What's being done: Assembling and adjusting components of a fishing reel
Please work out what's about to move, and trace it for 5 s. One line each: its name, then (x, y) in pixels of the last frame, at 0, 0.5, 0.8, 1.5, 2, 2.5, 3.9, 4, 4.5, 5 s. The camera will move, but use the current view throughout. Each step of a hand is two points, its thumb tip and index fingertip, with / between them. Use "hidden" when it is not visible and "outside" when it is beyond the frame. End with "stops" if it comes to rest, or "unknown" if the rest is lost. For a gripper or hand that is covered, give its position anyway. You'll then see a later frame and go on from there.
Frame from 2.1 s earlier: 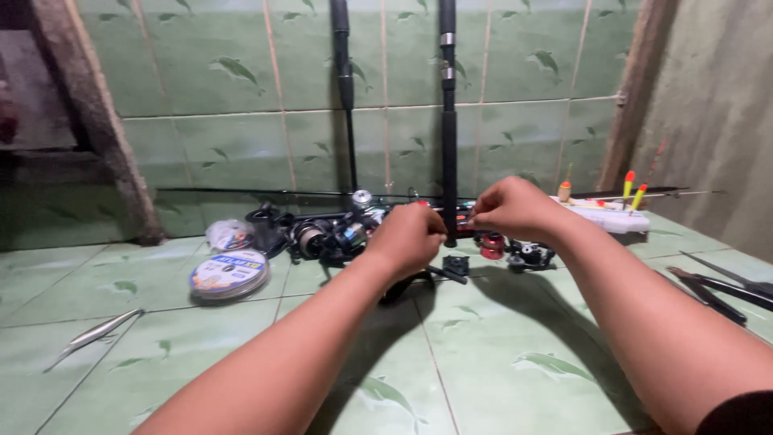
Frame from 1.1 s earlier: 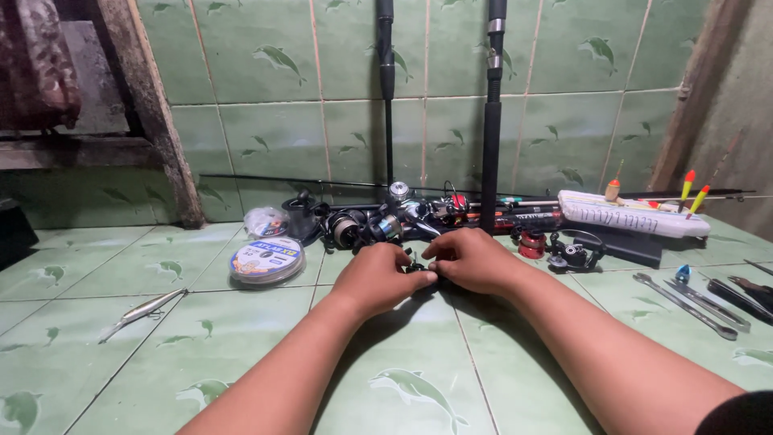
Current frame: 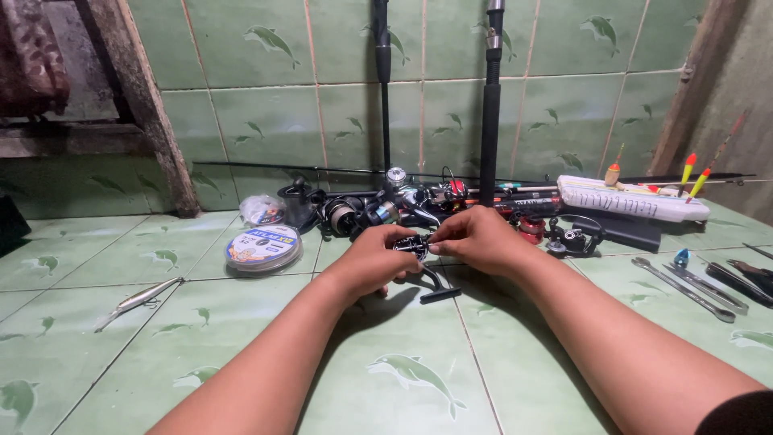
black fishing reel body: (414, 250) (418, 253) (412, 256) (429, 255) (422, 264) (459, 266) stops
left hand: (419, 268)/(413, 236) (432, 268)/(418, 246) (431, 273)/(427, 255) (426, 273)/(427, 270) (433, 279)/(410, 259) (423, 222)/(427, 217) (523, 187)/(522, 185) (540, 199)/(538, 200) (563, 234)/(560, 234) (557, 240)/(555, 241)
right hand: (438, 253)/(434, 248) (431, 244)/(427, 234) (420, 257)/(415, 251) (419, 257)/(414, 256) (430, 232)/(428, 227) (438, 215)/(436, 207) (579, 162)/(577, 162) (603, 173)/(599, 174) (598, 224)/(598, 227) (594, 218)/(590, 220)

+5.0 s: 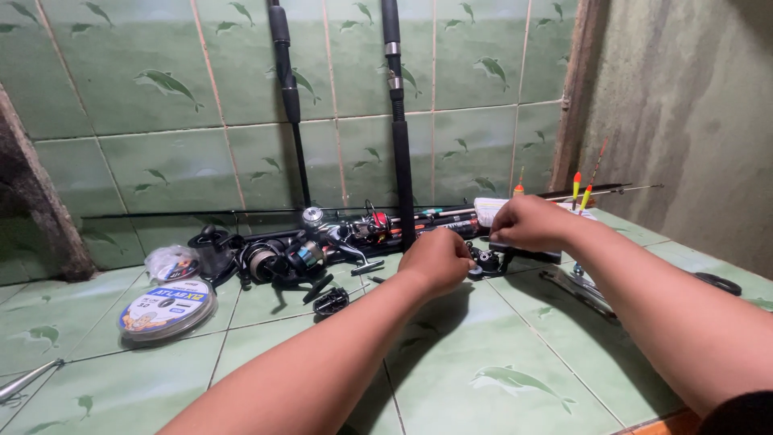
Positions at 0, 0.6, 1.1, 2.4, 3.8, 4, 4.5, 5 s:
black fishing reel body: (331, 303) (331, 303) (331, 303) (331, 303) (319, 336) (320, 334) (336, 321) (336, 321)
left hand: (468, 265)/(467, 266) (400, 255)/(402, 254) (411, 267)/(413, 265) (335, 280)/(339, 280) (334, 292)/(338, 281) (334, 290)/(336, 279) (330, 284)/(331, 270) (331, 284)/(335, 270)
right hand: (498, 241)/(496, 243) (520, 210)/(521, 213) (520, 227)/(518, 238) (397, 247)/(395, 253) (388, 280)/(386, 277) (385, 275)/(383, 275) (382, 275)/(384, 285) (387, 277)/(386, 274)

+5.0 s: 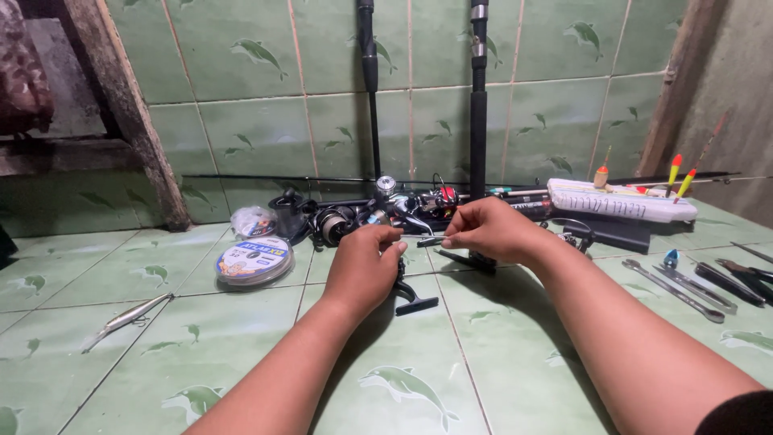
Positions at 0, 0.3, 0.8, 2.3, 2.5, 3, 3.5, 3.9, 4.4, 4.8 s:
black fishing reel body: (401, 282) (401, 282) (401, 282) (401, 282) (401, 282) (388, 297) (396, 254) (404, 245) stops
thin metal reel shaft: (423, 237) (448, 225) (543, 198) hidden hidden hidden hidden hidden hidden hidden
left hand: (399, 246)/(401, 233) (425, 235)/(427, 236) (525, 219)/(528, 229) (523, 233)/(509, 238) (472, 223)/(465, 226) (385, 245)/(392, 245) (390, 244)/(396, 236) (399, 236)/(399, 237) (390, 234)/(395, 235) (389, 234)/(396, 231)
right hand: (450, 245)/(449, 242) (473, 228)/(471, 222) (564, 193)/(552, 181) (584, 183)/(571, 193) (560, 188)/(554, 189) (399, 289)/(419, 287) (439, 266)/(433, 261) (442, 258)/(431, 248) (438, 258)/(428, 245) (436, 255)/(427, 242)

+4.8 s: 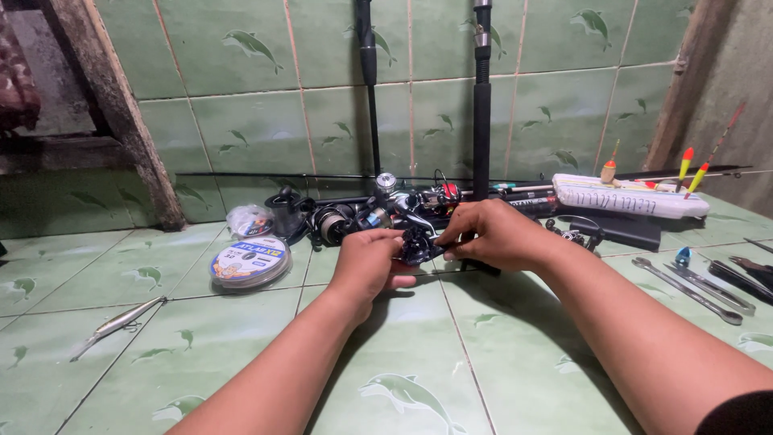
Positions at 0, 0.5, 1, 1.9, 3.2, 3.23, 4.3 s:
black fishing reel body: (417, 248) (414, 243) (413, 239) (412, 226) (414, 226) (414, 227) (405, 219)
small black reel side cover: (493, 251) (493, 251) (483, 244) (435, 209) (415, 214) (414, 215) (408, 212)
left hand: (397, 237)/(405, 234) (396, 236)/(398, 235) (395, 237)/(401, 229) (394, 231)/(396, 221) (397, 221)/(404, 211) (398, 220)/(404, 211) (393, 212)/(397, 205)
right hand: (447, 260)/(438, 246) (494, 223)/(493, 217) (484, 248)/(481, 236) (444, 218)/(419, 196) (419, 226)/(412, 199) (419, 224)/(413, 200) (406, 232)/(403, 208)

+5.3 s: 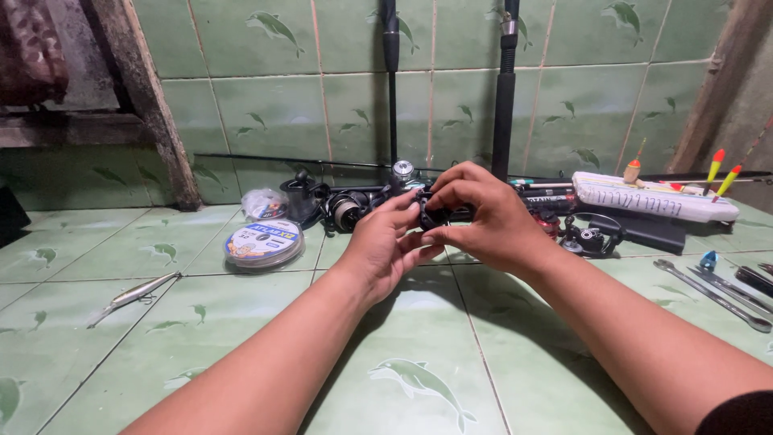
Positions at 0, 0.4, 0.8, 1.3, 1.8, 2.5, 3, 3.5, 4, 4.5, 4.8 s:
black fishing reel body: (431, 215) (431, 212) (436, 208) (424, 205) (423, 196) (429, 201) (440, 197) (455, 210) (613, 193) (737, 239) (725, 244)
small black reel side cover: (431, 213) (431, 209) (435, 206) (424, 200) (426, 199) (430, 198) (442, 193) (456, 207) (615, 190) (742, 236) (731, 242)
left hand: (414, 202)/(418, 189) (413, 202)/(419, 188) (421, 204)/(420, 188) (409, 209)/(412, 191) (424, 213)/(421, 193) (418, 198)/(415, 192) (436, 207)/(426, 182) (445, 215)/(438, 210) (597, 200)/(588, 184) (700, 250)/(703, 240) (685, 262)/(691, 261)
right hand: (423, 239)/(431, 206) (423, 231)/(426, 209) (425, 227)/(434, 192) (439, 213)/(463, 158) (440, 209)/(465, 200) (442, 220)/(453, 215) (440, 216)/(443, 210) (478, 231)/(474, 219) (645, 226)/(637, 206) outside/(770, 257) (762, 274)/(754, 261)

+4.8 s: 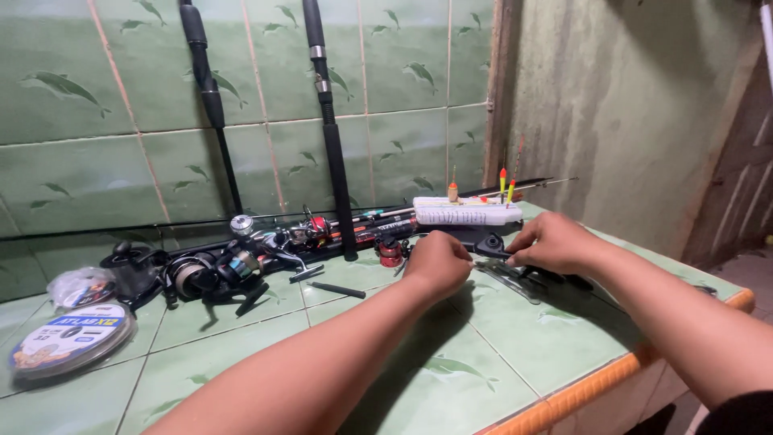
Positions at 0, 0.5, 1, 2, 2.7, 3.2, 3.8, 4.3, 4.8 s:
black fishing reel body: (490, 245) (440, 229) (405, 225) (401, 243) hidden hidden hidden hidden hidden
small black reel side cover: (492, 243) (441, 226) (405, 223) hidden hidden hidden hidden hidden hidden
black spinning reel with blue-silver spool: (237, 271) (237, 271) (237, 271) (237, 271) (237, 271) (222, 292) (221, 293) (223, 283) (230, 278)
left hand: (465, 266)/(470, 264) (410, 272)/(420, 278) (386, 265)/(397, 269) (331, 255)/(339, 251) (108, 277)/(139, 300) (73, 280)/(126, 313) (136, 310)/(156, 299) (139, 273)/(153, 293) (150, 269)/(160, 268)
right hand: (512, 263)/(507, 254) (464, 243)/(458, 236) (427, 232)/(422, 224) (389, 212)/(384, 207) (191, 332)/(222, 321) (193, 338)/(193, 331) (176, 330)/(175, 323) (177, 275)/(176, 281) (201, 271)/(214, 281)

